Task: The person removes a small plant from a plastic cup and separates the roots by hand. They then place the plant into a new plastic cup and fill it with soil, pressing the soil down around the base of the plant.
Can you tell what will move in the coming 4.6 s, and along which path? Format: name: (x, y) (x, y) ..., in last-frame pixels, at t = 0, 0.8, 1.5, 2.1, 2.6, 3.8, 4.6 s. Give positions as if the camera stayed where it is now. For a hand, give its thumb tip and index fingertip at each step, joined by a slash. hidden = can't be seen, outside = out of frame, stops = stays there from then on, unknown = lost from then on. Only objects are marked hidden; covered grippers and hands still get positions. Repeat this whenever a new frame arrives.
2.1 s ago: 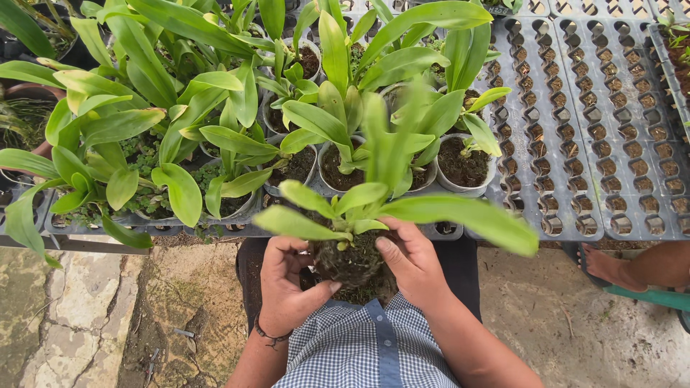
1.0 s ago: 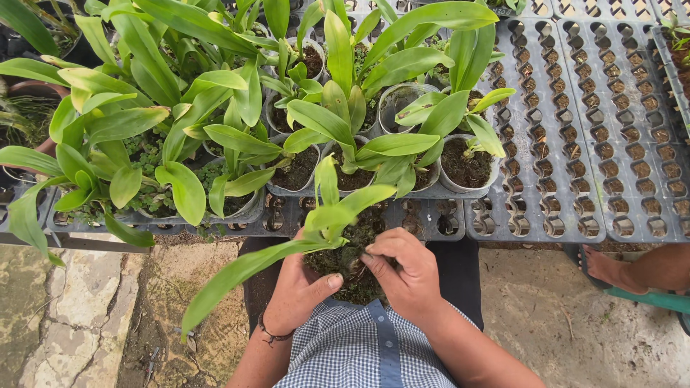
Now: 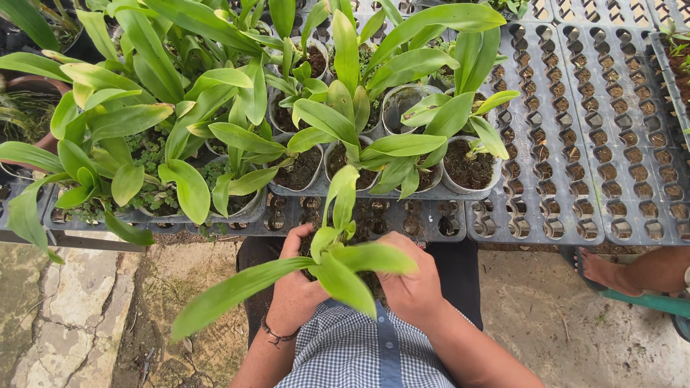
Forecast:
green leafy plant with root ball: (327, 257) (340, 258) (322, 238) (326, 242) (323, 238) (327, 253) (329, 248)
left hand: (340, 274)/(316, 231) (348, 276)/(321, 231) (334, 265)/(317, 226) (331, 270)/(304, 221) (345, 263)/(337, 241) (347, 282)/(330, 232) (343, 278)/(323, 225)
right hand: (376, 260)/(365, 254) (358, 264)/(364, 266) (408, 249)/(406, 241) (366, 250)/(363, 242) (360, 259)/(364, 263) (367, 259)/(355, 248) (370, 258)/(360, 245)

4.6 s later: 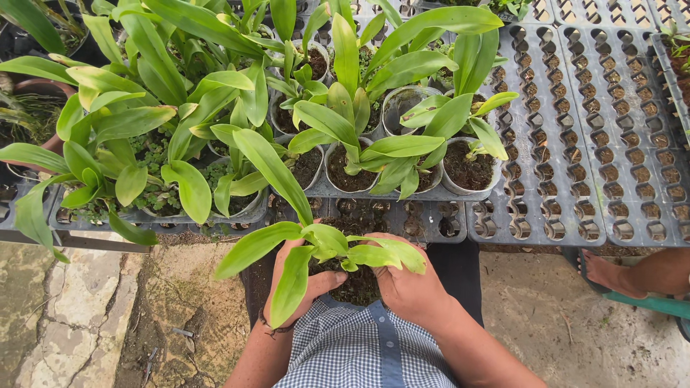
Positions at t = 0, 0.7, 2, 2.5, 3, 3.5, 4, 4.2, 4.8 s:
green leafy plant with root ball: (329, 248) (329, 247) (324, 243) (320, 239) (326, 229) (325, 231) (320, 229) (330, 234) (323, 231)
left hand: (343, 277)/(324, 224) (343, 283)/(333, 250) (330, 274)/(316, 254) (331, 271)/(313, 234) (346, 281)/(327, 226) (323, 278)/(305, 225) (315, 270)/(297, 230) (325, 273)/(305, 234) (312, 270)/(292, 231)
right hand: (369, 258)/(359, 244) (378, 249)/(363, 242) (369, 259)/(355, 250) (355, 269)/(357, 263) (360, 258)/(359, 254) (364, 257)/(360, 235) (370, 267)/(368, 264) (354, 269)/(356, 263) (363, 273)/(366, 271)

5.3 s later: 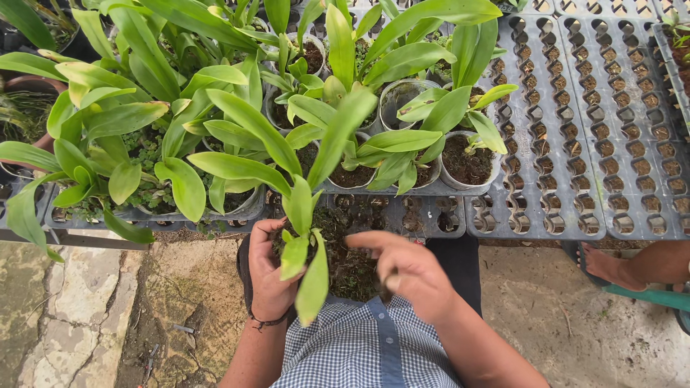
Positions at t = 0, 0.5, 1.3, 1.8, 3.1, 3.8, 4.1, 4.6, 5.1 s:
green leafy plant with root ball: (299, 224) (328, 232) (328, 237) (329, 240) (329, 229) (349, 230) (335, 230) (325, 241) (327, 252)
left hand: (307, 264)/(286, 225) (318, 263)/(307, 234) (313, 275)/(305, 235) (302, 278)/(312, 235) (308, 245)/(307, 222) (355, 271)/(331, 228) (334, 258)/(328, 220) (335, 260)/(321, 228) (336, 273)/(328, 229)
right hand: (385, 281)/(387, 290) (367, 248)/(360, 246) (374, 254)/(376, 259) (364, 254)/(358, 252) (356, 271)/(362, 245) (368, 243)/(368, 233) (369, 251)/(371, 253) (360, 269)/(356, 271) (359, 259)/(351, 246)

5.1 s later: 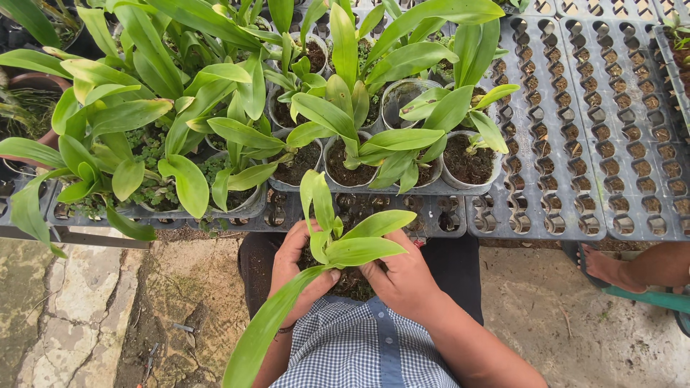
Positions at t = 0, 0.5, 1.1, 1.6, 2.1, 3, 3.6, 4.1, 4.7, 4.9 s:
green leafy plant with root ball: (328, 250) (334, 262) (304, 249) (298, 246) (311, 263) (309, 267) (307, 248) (316, 219) (317, 234) (314, 231)
left hand: (336, 270)/(328, 227) (345, 274)/(334, 235) (325, 265)/(318, 229) (320, 262)/(311, 244) (332, 285)/(331, 236) (322, 289)/(301, 209) (317, 271)/(324, 222) (309, 241)/(310, 218) (332, 270)/(317, 226) (328, 269)/(313, 218)
right hand: (359, 257)/(351, 244) (365, 261)/(352, 240) (366, 258)/(355, 253) (363, 266)/(365, 267) (365, 255)/(365, 257) (362, 257)/(359, 254) (346, 282)/(349, 234) (348, 257)/(367, 222) (366, 246)/(363, 227) (376, 241)/(369, 231)

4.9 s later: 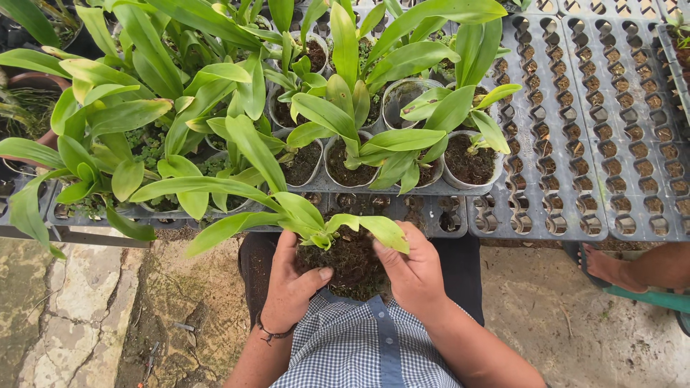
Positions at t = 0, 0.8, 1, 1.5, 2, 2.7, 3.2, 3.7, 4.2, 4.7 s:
green leafy plant with root ball: (316, 232) (316, 250) (315, 248) (306, 230) (294, 218) (295, 179) (307, 157) (292, 170) (236, 211) (279, 212)
translucent plastic cup: (408, 103) (408, 103) (408, 103) (408, 103) (408, 103) (419, 113) (414, 103) (464, 132) (394, 210) (387, 243)
left hand: (330, 270)/(315, 218) (336, 282)/(316, 227) (334, 275)/(322, 242) (300, 249)/(290, 228) (322, 258)/(299, 232) (320, 229)/(335, 223) (327, 205)/(348, 202) (324, 219)/(331, 214) (287, 272)/(223, 214) (328, 261)/(301, 229)
right hand: (379, 243)/(371, 232) (363, 262)/(361, 247) (364, 260)/(363, 257) (346, 295)/(354, 228) (395, 249)/(397, 218) (435, 120)/(433, 113) (438, 122)/(445, 128) (465, 182)/(480, 186) (401, 246)/(417, 252) (387, 281)/(389, 281)

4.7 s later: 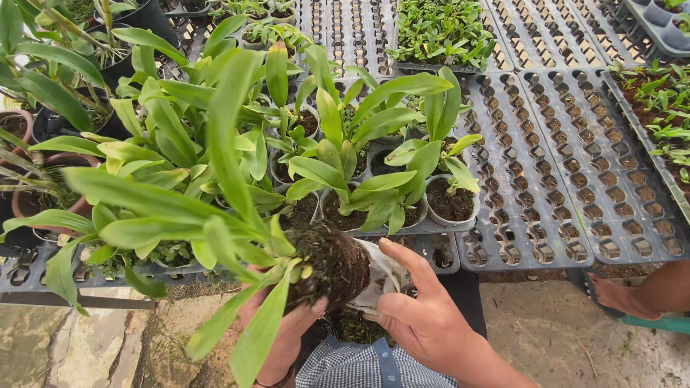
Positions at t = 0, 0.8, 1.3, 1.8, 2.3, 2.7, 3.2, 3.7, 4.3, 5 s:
green leafy plant with root ball: (280, 259) (264, 249) (289, 246) (294, 259) (295, 262) (296, 268) (310, 272) (326, 261) (352, 271) (362, 301)
translucent plastic cup: (375, 278) (366, 271) (366, 264) (358, 272) (363, 272) (356, 278) (356, 284) (351, 281) (355, 283) (357, 278)
left hand: (326, 300)/(301, 272) (303, 288)/(289, 258) (314, 289)/(330, 286) (317, 277)/(296, 253) (316, 287)/(310, 268) (321, 292)/(303, 272) (333, 293)/(323, 277) (346, 284)/(336, 273) (339, 301)/(338, 255) (346, 301)/(345, 245)
right hand: (377, 312)/(380, 313) (386, 310)/(391, 234) (372, 308)/(385, 241) (365, 316)/(376, 241) (369, 320)/(383, 242) (357, 324)/(373, 246) (348, 326)/(366, 253) (343, 328)/(372, 245) (362, 326)/(394, 234) (359, 295)/(360, 246)

